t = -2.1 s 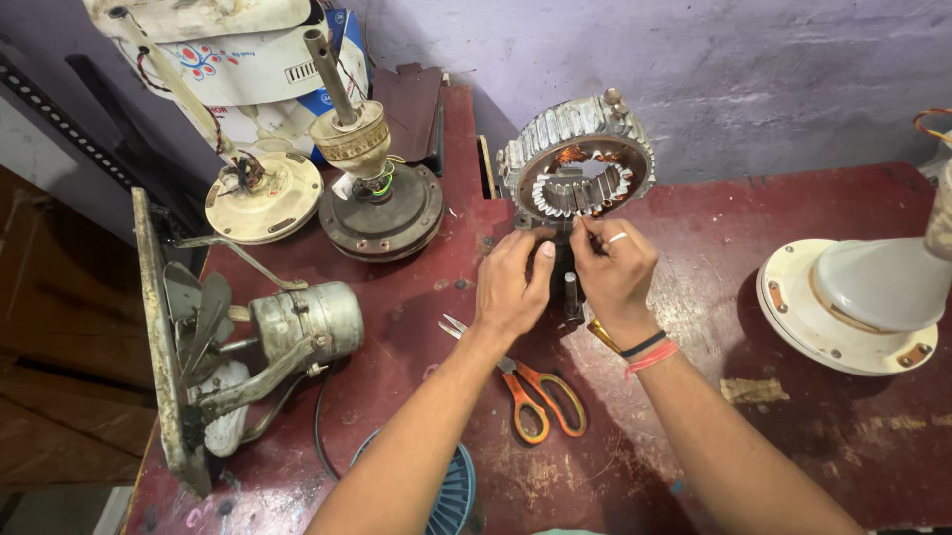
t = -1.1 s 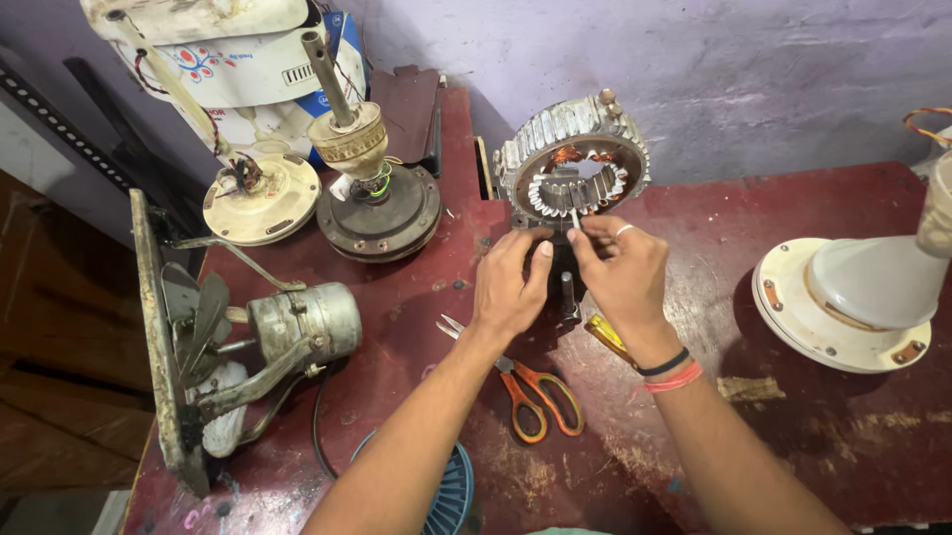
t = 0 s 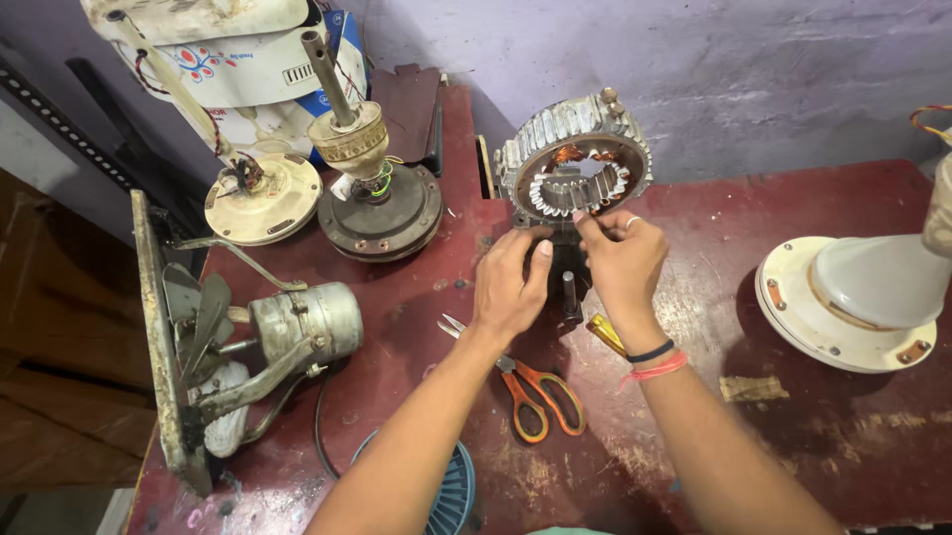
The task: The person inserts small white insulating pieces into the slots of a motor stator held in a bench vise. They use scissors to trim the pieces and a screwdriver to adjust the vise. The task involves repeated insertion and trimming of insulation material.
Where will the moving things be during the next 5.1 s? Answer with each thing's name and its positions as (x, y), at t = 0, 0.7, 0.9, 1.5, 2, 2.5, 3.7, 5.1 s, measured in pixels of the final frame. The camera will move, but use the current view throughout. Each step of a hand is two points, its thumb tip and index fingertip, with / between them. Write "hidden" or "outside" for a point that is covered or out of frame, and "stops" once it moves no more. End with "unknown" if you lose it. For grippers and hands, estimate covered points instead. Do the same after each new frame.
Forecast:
left hand: (545, 244)/(545, 231) (546, 243)/(546, 231) (546, 243)/(546, 232) (546, 240)/(546, 229) (530, 232)/(530, 223) (513, 223)/(507, 231) (512, 223)/(508, 226) (549, 256)/(567, 221)
right hand: (581, 214)/(586, 232) (578, 222)/(580, 241) (607, 212)/(661, 181) (596, 214)/(595, 163) (596, 215)/(593, 167) (584, 219)/(582, 170) (593, 221)/(607, 170) (569, 260)/(570, 252)

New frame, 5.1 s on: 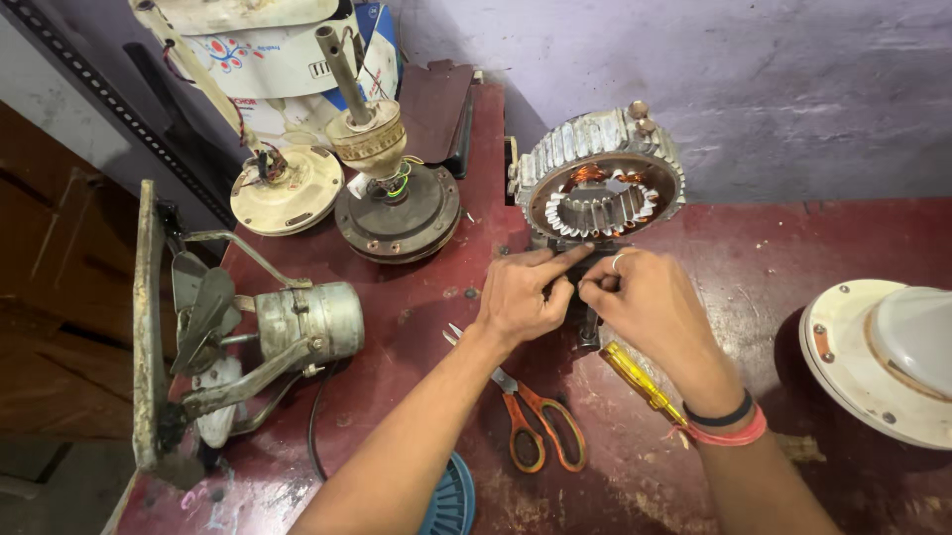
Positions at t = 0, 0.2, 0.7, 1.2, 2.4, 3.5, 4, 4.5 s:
steel vise handle: (589, 325) (589, 325) (589, 325) (589, 325) (592, 320) (586, 305) (577, 305) (569, 304)
left hand: (564, 279)/(588, 243) (569, 274)/(588, 245) (585, 267)/(585, 246) (569, 241)/(524, 233) (605, 334)/(584, 303) (602, 295)/(554, 250) (607, 307)/(580, 270) (586, 285)/(559, 258)
right hand: (585, 286)/(589, 277) (595, 287)/(601, 276) (616, 255)/(619, 239) (646, 295)/(647, 280) (688, 341)/(706, 305) (665, 281)/(696, 272) (786, 232)/(741, 290) (726, 259)/(721, 283)

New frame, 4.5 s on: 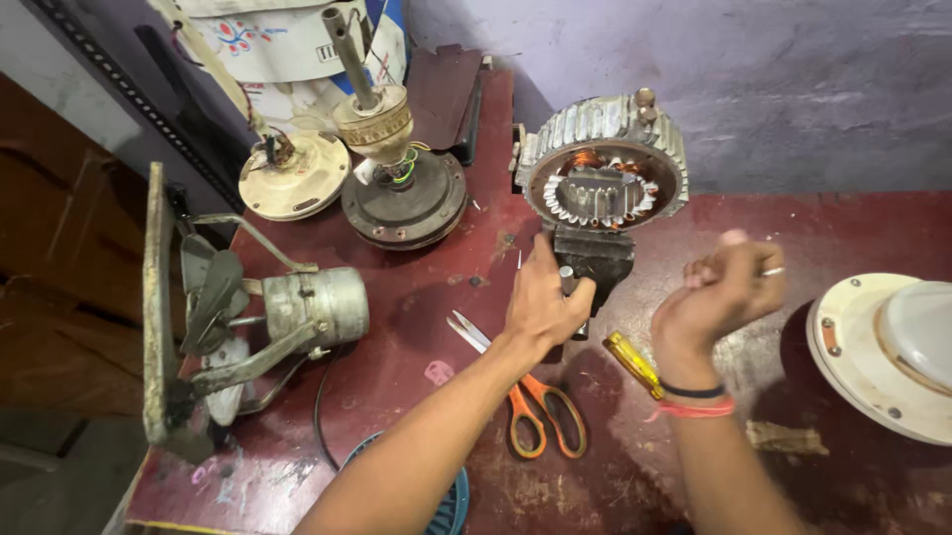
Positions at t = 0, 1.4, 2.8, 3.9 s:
steel vise handle: (568, 293) (567, 290) (591, 309) (555, 314)
left hand: (585, 273)/(559, 246) (574, 270)/(562, 230) (584, 311)/(597, 307) (532, 297)/(531, 275)
right hand: (728, 249)/(723, 274) (703, 184)/(664, 176) (679, 145)/(653, 167) (693, 183)/(674, 163)

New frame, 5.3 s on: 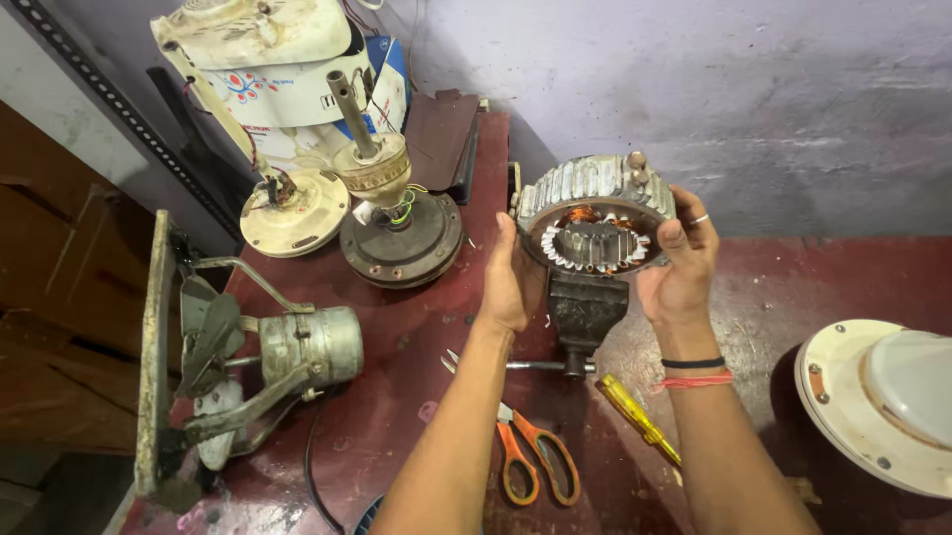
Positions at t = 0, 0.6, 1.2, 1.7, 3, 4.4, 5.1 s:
ribbed metal motor stator: (595, 215) (621, 160) (607, 210) (603, 212) stops
steel vise handle: (541, 366) (541, 366) (541, 366) (541, 366) (537, 364) (618, 361) (531, 354)
left hand: (498, 214)/(548, 202) (501, 209)/(542, 187) (528, 241)/(554, 209) (528, 245)/(553, 212) (551, 198)/(560, 185) (552, 200)/(560, 187) (544, 200)/(558, 191)
right hand: (673, 228)/(662, 189) (662, 136)/(670, 92) (610, 179)/(627, 149) (607, 182)/(623, 152) (567, 375)/(557, 383) (674, 345)/(671, 346) (527, 375)/(531, 341)

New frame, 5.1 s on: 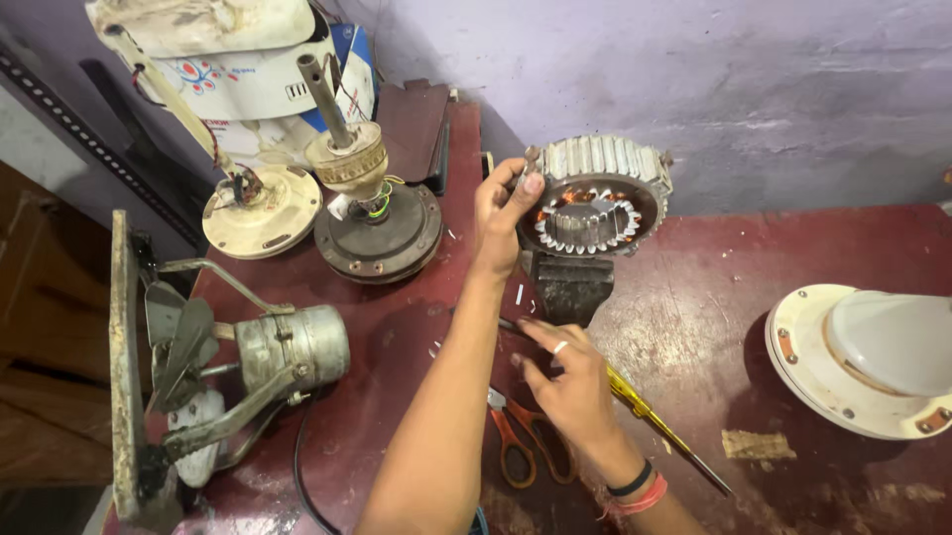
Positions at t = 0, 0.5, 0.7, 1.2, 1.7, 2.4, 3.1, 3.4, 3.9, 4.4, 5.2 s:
steel vise handle: (531, 334) (533, 335) (534, 335) (536, 350) (589, 349) (607, 337) (573, 326) (595, 324) (536, 330) stops
right hand: (525, 357)/(527, 323) (516, 355)/(543, 319) (522, 348)/(512, 316) (504, 368)/(500, 360) (611, 345)/(637, 330) (646, 314)/(651, 300) (570, 316)/(573, 306) (599, 307)/(598, 291) (511, 328)/(520, 307) (541, 361)/(555, 352) (635, 301)/(622, 302)

